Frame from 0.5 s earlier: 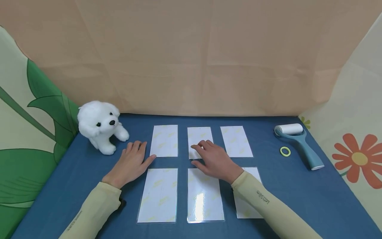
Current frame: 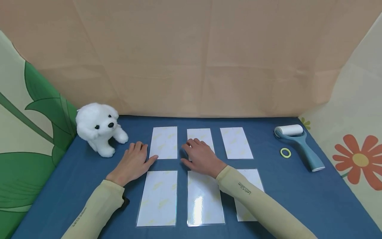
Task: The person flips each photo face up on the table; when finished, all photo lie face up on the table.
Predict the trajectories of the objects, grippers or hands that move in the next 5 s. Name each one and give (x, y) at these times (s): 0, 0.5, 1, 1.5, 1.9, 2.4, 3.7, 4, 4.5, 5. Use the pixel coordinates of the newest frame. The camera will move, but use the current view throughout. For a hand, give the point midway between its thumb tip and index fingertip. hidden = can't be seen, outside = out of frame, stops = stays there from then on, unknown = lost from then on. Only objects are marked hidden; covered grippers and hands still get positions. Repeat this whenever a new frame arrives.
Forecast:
pink flower photo: (164, 143) (164, 143) (164, 143) (164, 143) (165, 140) (170, 135) (179, 128) (178, 129) (173, 132) (170, 138)
left hand: (148, 152) (149, 151) (150, 151) (151, 150) (150, 144) (162, 134) (167, 139) (167, 144) (160, 146) (157, 152)
right hand: (180, 154) (176, 152) (175, 153) (175, 154) (174, 153) (171, 142) (186, 129) (186, 130) (181, 138) (179, 145)

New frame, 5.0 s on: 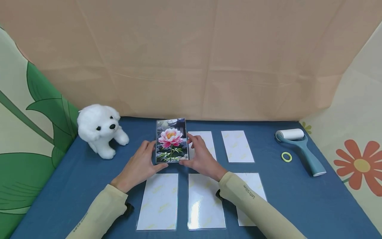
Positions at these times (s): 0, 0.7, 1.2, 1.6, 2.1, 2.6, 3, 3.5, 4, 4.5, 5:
pink flower photo: (172, 141) (166, 144) stops
left hand: (158, 154) (153, 155) (152, 156) (153, 156) (152, 157) (152, 157) (151, 153) (164, 152) (173, 150) (183, 153) (186, 157)
right hand: (180, 147) (175, 150) (173, 152) (173, 154) (172, 155) (171, 157) (174, 152) (191, 148) (203, 149) (213, 152) (215, 153)

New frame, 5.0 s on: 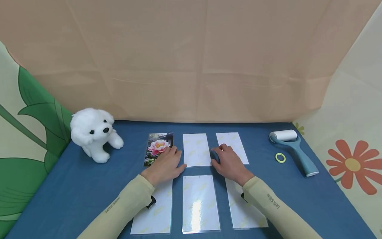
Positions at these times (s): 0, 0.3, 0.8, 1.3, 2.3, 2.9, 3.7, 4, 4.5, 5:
bonsai tree photo: (196, 150) (196, 150) (196, 150) (196, 150) (204, 142) (208, 144) (203, 141) (202, 141) (200, 140) (198, 142)
left hand: (180, 160) (182, 159) (183, 153) (182, 145) (194, 132) (200, 139) (190, 146) (187, 147) (186, 150) (183, 152)
right hand: (210, 155) (209, 156) (207, 156) (207, 157) (207, 141) (209, 139) (212, 140) (212, 139) (212, 139) (207, 147)

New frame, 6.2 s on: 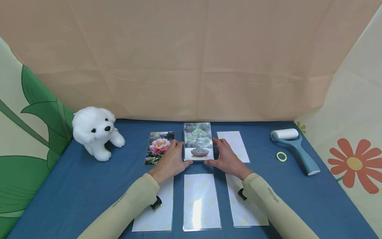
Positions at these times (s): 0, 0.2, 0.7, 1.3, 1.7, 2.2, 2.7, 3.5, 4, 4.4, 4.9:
left hand: (185, 152) (184, 153) (183, 158) (183, 161) (183, 161) (183, 161) (183, 158) (200, 154) (205, 157) (213, 155) (223, 156)
right hand: (206, 150) (205, 151) (204, 154) (204, 156) (204, 156) (204, 157) (206, 153) (216, 149) (230, 151) (241, 151) (245, 153)

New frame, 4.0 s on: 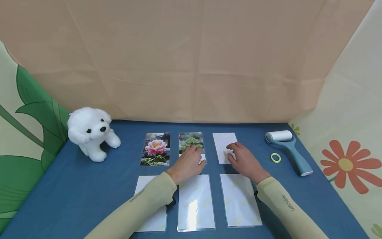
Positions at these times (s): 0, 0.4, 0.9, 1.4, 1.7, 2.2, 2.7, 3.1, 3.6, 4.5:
sunset coastal road photo: (227, 148) (227, 148) (227, 148) (227, 148) (228, 147) (231, 142) (236, 142) (234, 140) (229, 136) (221, 136)
left hand: (200, 158) (209, 156) (218, 157) (220, 156) (221, 153) (228, 146) (235, 146) (234, 152) (217, 152) (207, 148)
right hand: (225, 152) (236, 152) (240, 154) (240, 156) (238, 155) (234, 148) (237, 142) (243, 142) (241, 141) (233, 146)

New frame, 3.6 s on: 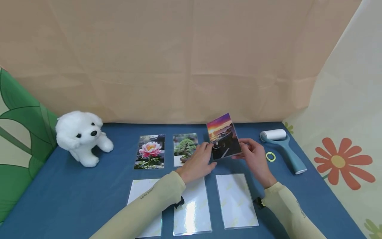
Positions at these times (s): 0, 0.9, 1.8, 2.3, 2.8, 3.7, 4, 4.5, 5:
sunset coastal road photo: (224, 137) (216, 136) (216, 142) (217, 147) stops
left hand: (212, 153) (202, 149) (202, 154) (205, 159) (208, 163) (208, 164) (206, 158) (197, 152) (188, 161)
right hand: (236, 141) (228, 146) (224, 154) (226, 158) (228, 159) (228, 158) (228, 157) (220, 156) (212, 162)

